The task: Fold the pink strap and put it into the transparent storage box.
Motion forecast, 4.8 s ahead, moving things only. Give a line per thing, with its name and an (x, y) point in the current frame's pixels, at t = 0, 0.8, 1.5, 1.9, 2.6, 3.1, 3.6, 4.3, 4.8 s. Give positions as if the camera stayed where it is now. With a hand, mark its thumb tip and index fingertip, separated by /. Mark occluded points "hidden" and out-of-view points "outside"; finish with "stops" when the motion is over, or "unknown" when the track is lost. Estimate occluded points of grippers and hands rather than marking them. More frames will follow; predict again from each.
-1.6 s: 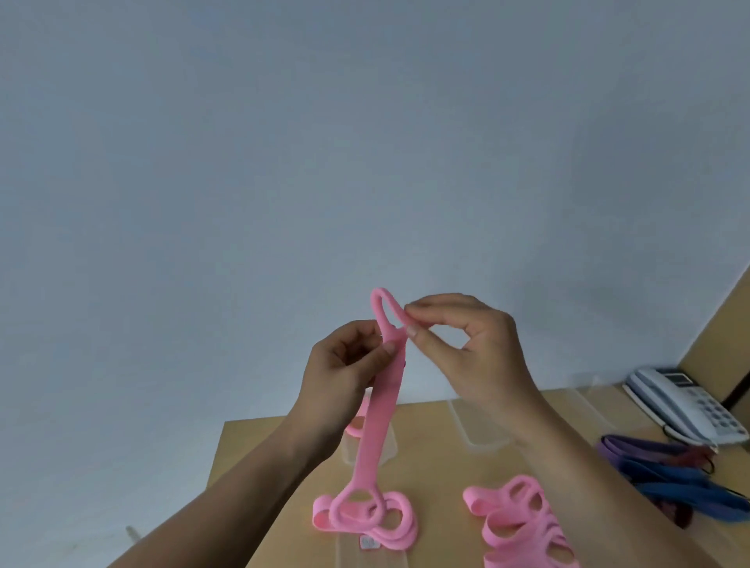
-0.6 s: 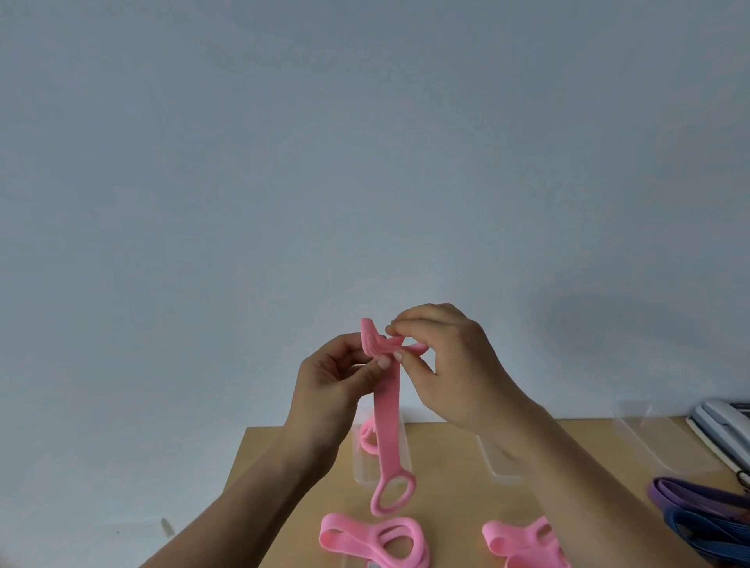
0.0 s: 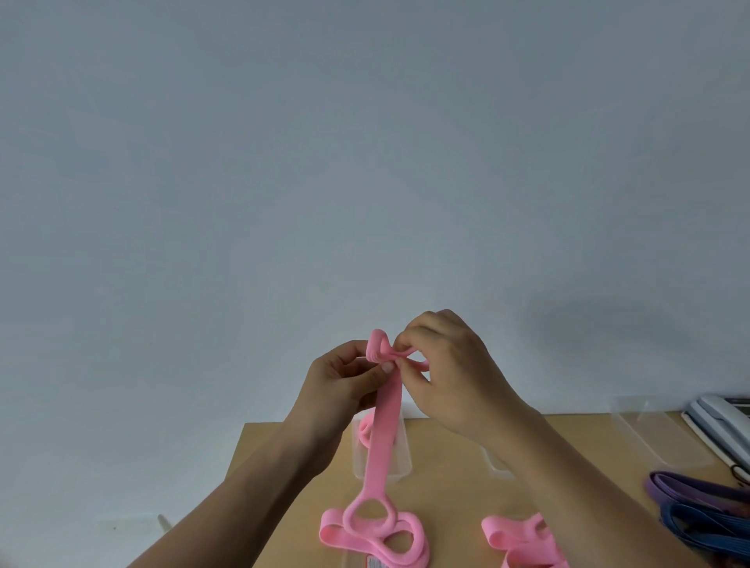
pink strap with ring handles: (386, 416) (389, 429) (381, 433) (383, 439) (375, 444) (386, 437) (392, 431) (401, 440) (407, 444)
left hand: (388, 366)/(397, 354) (388, 373)/(398, 362) (385, 391)/(388, 358) (392, 391)/(378, 354) (399, 378)/(410, 397) (399, 391)/(415, 396) (395, 385)/(414, 399) (407, 398)/(413, 413) (391, 367)/(415, 403)
right hand: (400, 354)/(398, 354) (409, 369)/(404, 370) (398, 373)/(393, 367) (400, 383)/(395, 382) (416, 367)/(409, 364) (420, 378)/(413, 372) (422, 388)/(404, 383) (420, 390)/(419, 394) (430, 402)/(419, 390)

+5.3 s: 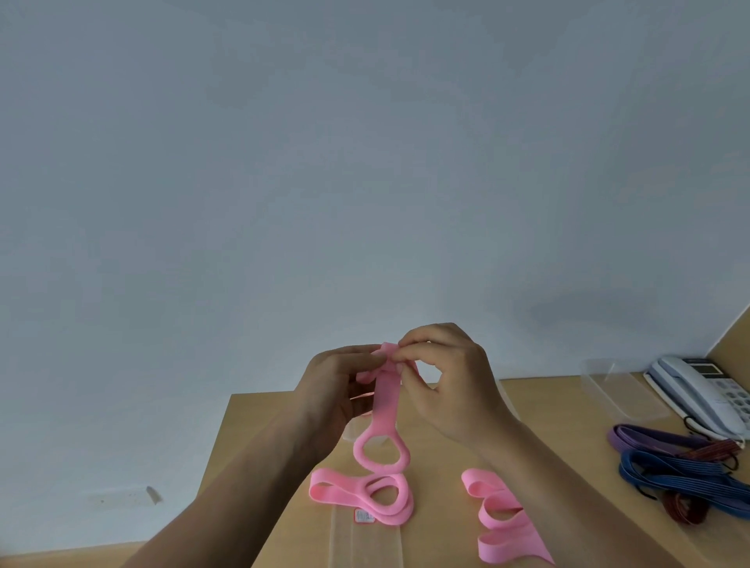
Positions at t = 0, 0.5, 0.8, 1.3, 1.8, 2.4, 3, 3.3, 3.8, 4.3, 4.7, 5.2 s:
pink strap with ring handles: (386, 401) (381, 396) (385, 394) (384, 393) (379, 394) (387, 394) (372, 399) (358, 405) (353, 419) (326, 458) (339, 462) (361, 410)
left hand: (385, 362)/(396, 359) (385, 360)/(382, 348) (387, 358)/(387, 381) (381, 363)/(392, 375) (379, 360)/(389, 371) (385, 370)/(399, 387) (358, 358)/(388, 383) (356, 376)/(378, 387) (341, 420)/(358, 405) (304, 455)/(323, 421) (327, 435)/(336, 425) (340, 407)/(333, 402)
right hand: (404, 359)/(394, 356) (402, 358)/(392, 354) (399, 348)/(399, 343) (398, 360)/(395, 354) (400, 362)/(388, 359) (397, 367)/(385, 359) (386, 388)/(379, 377) (377, 395)/(369, 397) (358, 410)/(345, 392) (313, 481)/(318, 444) (328, 464)/(327, 434) (365, 409)/(362, 390)

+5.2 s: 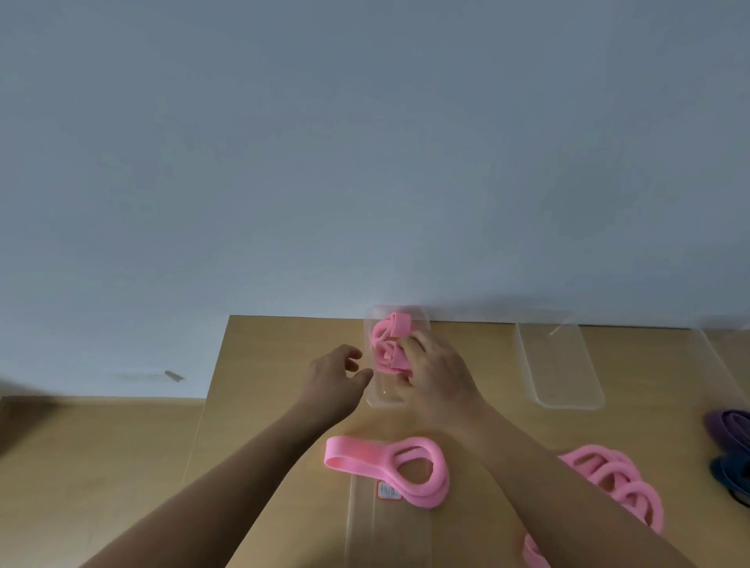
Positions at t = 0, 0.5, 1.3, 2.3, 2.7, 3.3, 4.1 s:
pink strap with ring handles: (386, 465) (386, 465) (386, 465) (390, 505) outside outside (515, 519)
left hand: (367, 364)/(357, 350) (368, 375)/(361, 350) (348, 420)/(344, 397) (405, 484)/(409, 472) outside/(530, 552) (549, 537)/(600, 517) (556, 498)/(548, 456)
right hand: (401, 374)/(398, 346) (406, 367)/(398, 355) (440, 416)/(448, 408) (482, 464)/(468, 453) outside (608, 526)/(626, 506) (568, 474)/(577, 474)

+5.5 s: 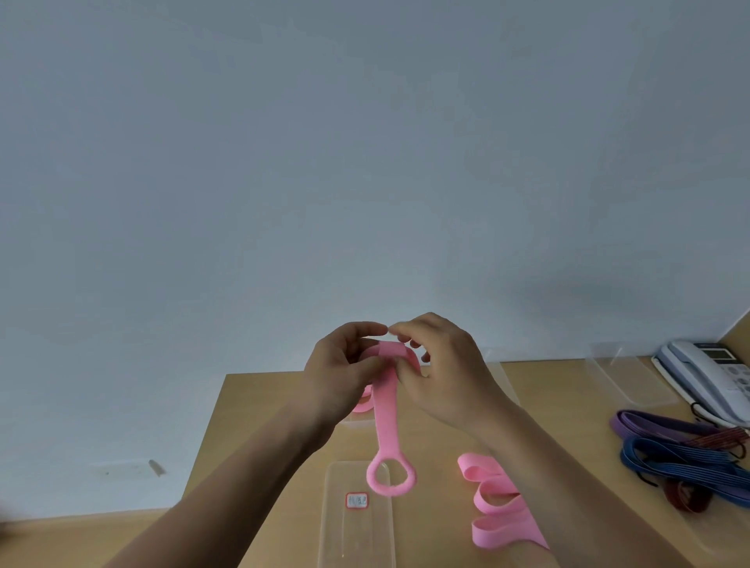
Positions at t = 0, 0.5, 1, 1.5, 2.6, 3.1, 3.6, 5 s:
pink strap with ring handles: (386, 404) (385, 389) (384, 402) (382, 397) (376, 406) (372, 405) (384, 405) (382, 402)
left hand: (382, 364)/(383, 335) (397, 349)/(394, 362) (393, 357)/(404, 373) (389, 361)/(399, 365) (383, 371)/(389, 370) (374, 378)/(383, 375) (355, 365)/(381, 369) (383, 380)/(373, 360)
right hand: (396, 355)/(388, 336) (404, 344)/(401, 341) (415, 346)/(412, 338) (406, 349)/(405, 339) (399, 362)/(394, 345) (394, 366)/(387, 362) (399, 362)/(401, 352) (396, 367)/(391, 362)

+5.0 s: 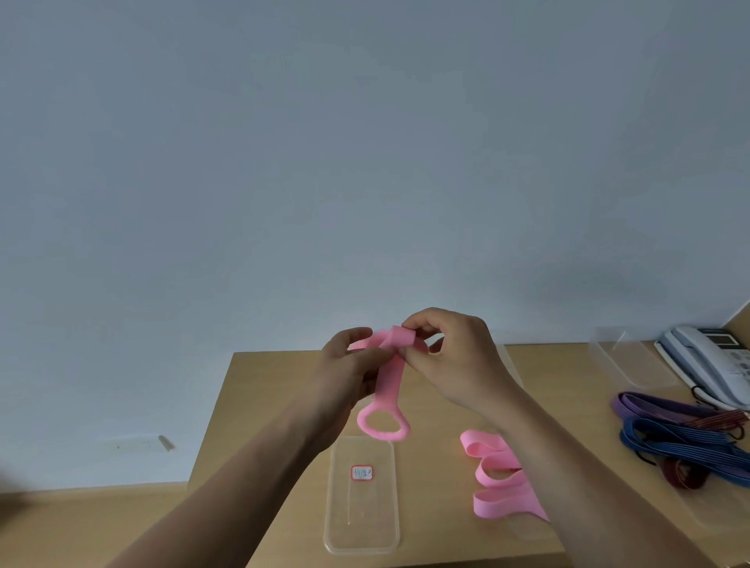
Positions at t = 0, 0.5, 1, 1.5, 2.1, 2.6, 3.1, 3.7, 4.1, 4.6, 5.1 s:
pink strap with ring handles: (390, 375) (385, 375) (389, 366) (388, 363) (395, 357) (388, 362) (376, 378) (343, 409) (321, 407) (331, 426) (368, 376)
left hand: (392, 353)/(381, 335) (387, 347)/(397, 357) (395, 336)/(400, 342) (387, 351)/(394, 338) (390, 347)/(399, 360) (375, 327)/(400, 347) (369, 382)/(385, 362) (332, 413)/(346, 390) (303, 430)/(322, 411) (309, 420)/(328, 412) (336, 384)/(334, 377)
right hand: (404, 341)/(400, 336) (404, 335)/(408, 331) (402, 339)/(410, 336) (407, 331)/(400, 318) (407, 334)/(400, 328) (409, 354)/(394, 338) (390, 353)/(372, 335) (350, 395)/(332, 383) (314, 409)/(304, 397) (325, 447)/(333, 415) (370, 384)/(370, 365)

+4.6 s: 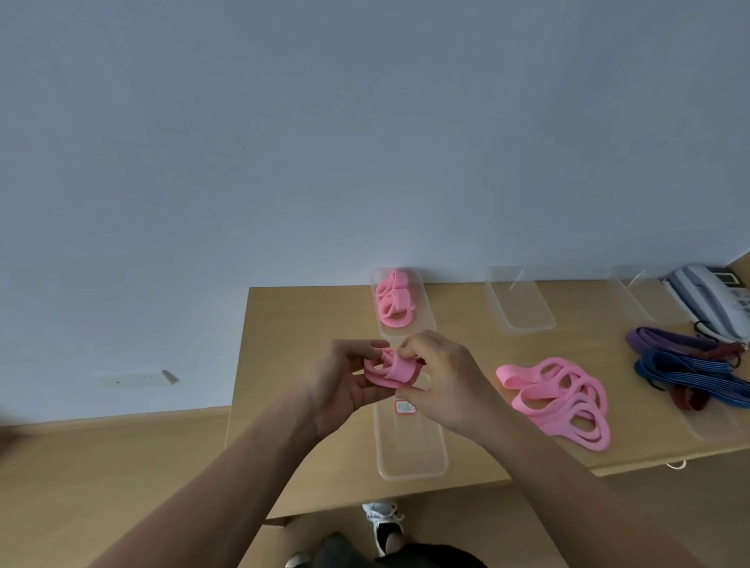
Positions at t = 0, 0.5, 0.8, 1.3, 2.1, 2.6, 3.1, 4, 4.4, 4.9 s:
pink strap with ring handles: (393, 369) (408, 315) (401, 322) (399, 325) (402, 320) (402, 320) (402, 320) (402, 320) hidden hidden
pink strap with ring handles: (566, 422) (566, 422) (566, 422) (566, 422) (566, 422) (593, 419) (672, 410) outside outside outside
left hand: (377, 364)/(390, 355) (380, 323)/(373, 316) (375, 324)/(374, 314) (379, 322)/(375, 313) (447, 399)/(447, 378) (531, 418)/(524, 399) (591, 411)/(574, 384) outside outside (709, 250)/(693, 243)
right hand: (396, 391)/(402, 359) (415, 323)/(414, 304) (406, 327)/(408, 314) (401, 323)/(398, 317) (535, 463)/(531, 437) (600, 421)/(606, 418) (631, 386)/(621, 380) outside outside (718, 245)/(715, 237)

